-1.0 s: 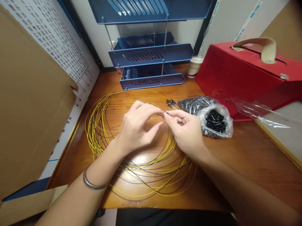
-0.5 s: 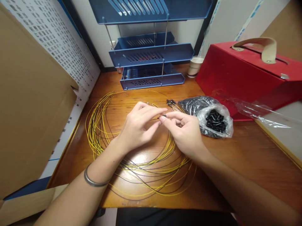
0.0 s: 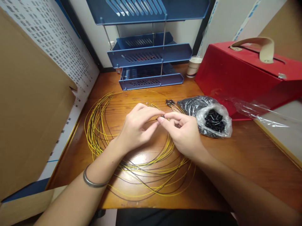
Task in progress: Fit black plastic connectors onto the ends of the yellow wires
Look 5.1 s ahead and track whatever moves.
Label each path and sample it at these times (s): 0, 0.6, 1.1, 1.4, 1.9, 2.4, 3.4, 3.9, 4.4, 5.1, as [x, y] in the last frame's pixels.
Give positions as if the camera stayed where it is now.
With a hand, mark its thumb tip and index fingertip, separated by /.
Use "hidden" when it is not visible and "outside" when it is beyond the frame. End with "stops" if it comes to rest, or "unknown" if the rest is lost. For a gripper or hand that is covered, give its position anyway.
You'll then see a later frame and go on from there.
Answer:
yellow wire: [159, 116] [159, 115] [158, 115] [157, 128] [158, 127] [158, 127] [161, 124] [199, 119] [182, 145] [160, 170]
small black plastic connector: [163, 116] [163, 117] [163, 115] [160, 114] [160, 117] [160, 115] [161, 111] [187, 87] [177, 97] [169, 101]
left hand: [159, 121]/[165, 116] [159, 121]/[164, 113] [157, 117]/[163, 112] [157, 116]/[162, 113] [157, 116]/[160, 115] [155, 116]/[159, 113] [159, 114]/[159, 109] [152, 130]/[150, 145] [125, 172]/[119, 182] [125, 120]/[123, 116]
right hand: [159, 119]/[160, 123] [159, 118]/[160, 122] [155, 120]/[161, 118] [154, 121]/[157, 119] [160, 116]/[156, 119] [159, 114]/[154, 119] [161, 113]/[160, 115] [185, 90]/[183, 93] [179, 98]/[178, 103] [172, 101]/[169, 100]

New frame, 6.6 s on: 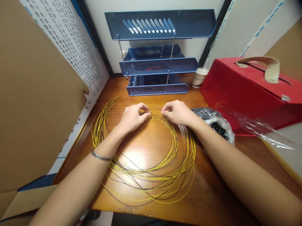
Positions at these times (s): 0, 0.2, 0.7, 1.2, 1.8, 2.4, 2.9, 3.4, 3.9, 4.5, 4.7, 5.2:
yellow wire: hidden hidden hidden hidden hidden hidden hidden [165, 118] [169, 118] [166, 119] [164, 121] [158, 118]
left hand: [151, 114]/[148, 112] [151, 112]/[150, 112] [153, 111]/[152, 112] [152, 111]/[150, 111] [147, 115]/[147, 118] [150, 115]/[150, 119] [150, 111]/[149, 112] [160, 115]/[158, 114] [163, 118]/[160, 117] [170, 124]/[158, 129] [167, 117]/[157, 134] [147, 95]/[149, 119]
right hand: [163, 112]/[161, 114] [162, 113]/[160, 115] [161, 113]/[160, 115] [169, 119]/[168, 117] [149, 201]/[152, 187] unknown

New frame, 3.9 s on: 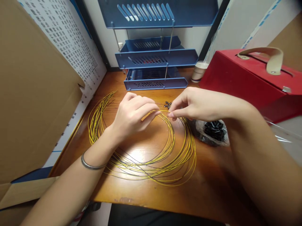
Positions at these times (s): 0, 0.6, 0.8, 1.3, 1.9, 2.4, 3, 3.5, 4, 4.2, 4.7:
yellow wire: [165, 112] [162, 112] [160, 114] [153, 110] [147, 118] [156, 118] [170, 113] [178, 112] [165, 108] [164, 111] [165, 113]
left hand: [159, 112]/[156, 111] [165, 117]/[154, 122] [163, 110]/[153, 127] [142, 86]/[144, 112] [128, 76]/[130, 103] [149, 89]/[150, 115] [166, 121]/[164, 143] [176, 133]/[162, 151] [167, 110]/[163, 129] [173, 122]/[167, 137] [171, 120]/[167, 138]
right hand: [173, 114]/[172, 121] [165, 116]/[164, 120] [163, 119]/[162, 124] [161, 123]/[163, 129] [158, 139]/[162, 139] [161, 136]/[164, 136] [161, 107]/[164, 111] [165, 96]/[165, 90] [158, 101]/[164, 112] [161, 102]/[174, 112] [159, 106]/[167, 115]

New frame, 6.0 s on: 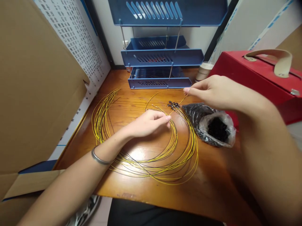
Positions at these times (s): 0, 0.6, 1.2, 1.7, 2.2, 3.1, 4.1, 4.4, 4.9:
yellow wire: [182, 100] [184, 91] [189, 100] [182, 107] [178, 91] [176, 92] stops
left hand: [174, 118]/[170, 130] [174, 116]/[171, 129] [164, 110]/[166, 122] [168, 109]/[167, 119] [170, 109]/[168, 121] [166, 110]/[167, 110] [166, 109]/[166, 110] [167, 105]/[164, 108] [166, 107]/[166, 106]

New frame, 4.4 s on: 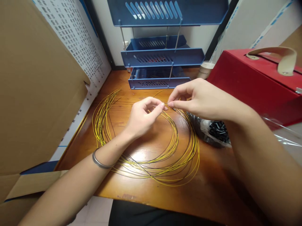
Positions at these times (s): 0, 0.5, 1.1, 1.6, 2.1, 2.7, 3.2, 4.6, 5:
left hand: [167, 105]/[164, 108] [165, 108]/[166, 106] [165, 107]/[164, 108] [163, 105]/[161, 109] [166, 109]/[165, 104] [165, 105]/[164, 118] [168, 113]/[167, 108] [162, 98]/[148, 118] [159, 98]/[156, 115]

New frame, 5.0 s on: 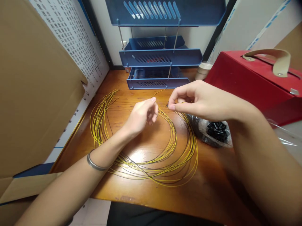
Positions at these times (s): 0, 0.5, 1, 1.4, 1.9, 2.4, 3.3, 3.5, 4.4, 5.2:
yellow wire: [172, 92] [173, 91] [172, 91] [172, 91] [172, 91] [173, 91] [172, 91] [173, 91] [184, 93] [179, 90]
left hand: [158, 98]/[154, 115] [165, 114]/[166, 110] [166, 106]/[164, 119] [169, 118]/[167, 115] [165, 115]/[159, 127] [168, 119]/[161, 120] [170, 118]/[155, 126] [175, 123]/[163, 120] [204, 129]/[209, 130] [185, 117]/[186, 115]
right hand: [168, 109]/[172, 112] [169, 109]/[171, 112] [166, 107]/[171, 112] [167, 113]/[172, 117] [167, 115]/[171, 120] [171, 115]/[174, 120] [171, 117]/[175, 122] [173, 118]/[175, 122] [194, 98]/[195, 103] [187, 104]/[188, 108]

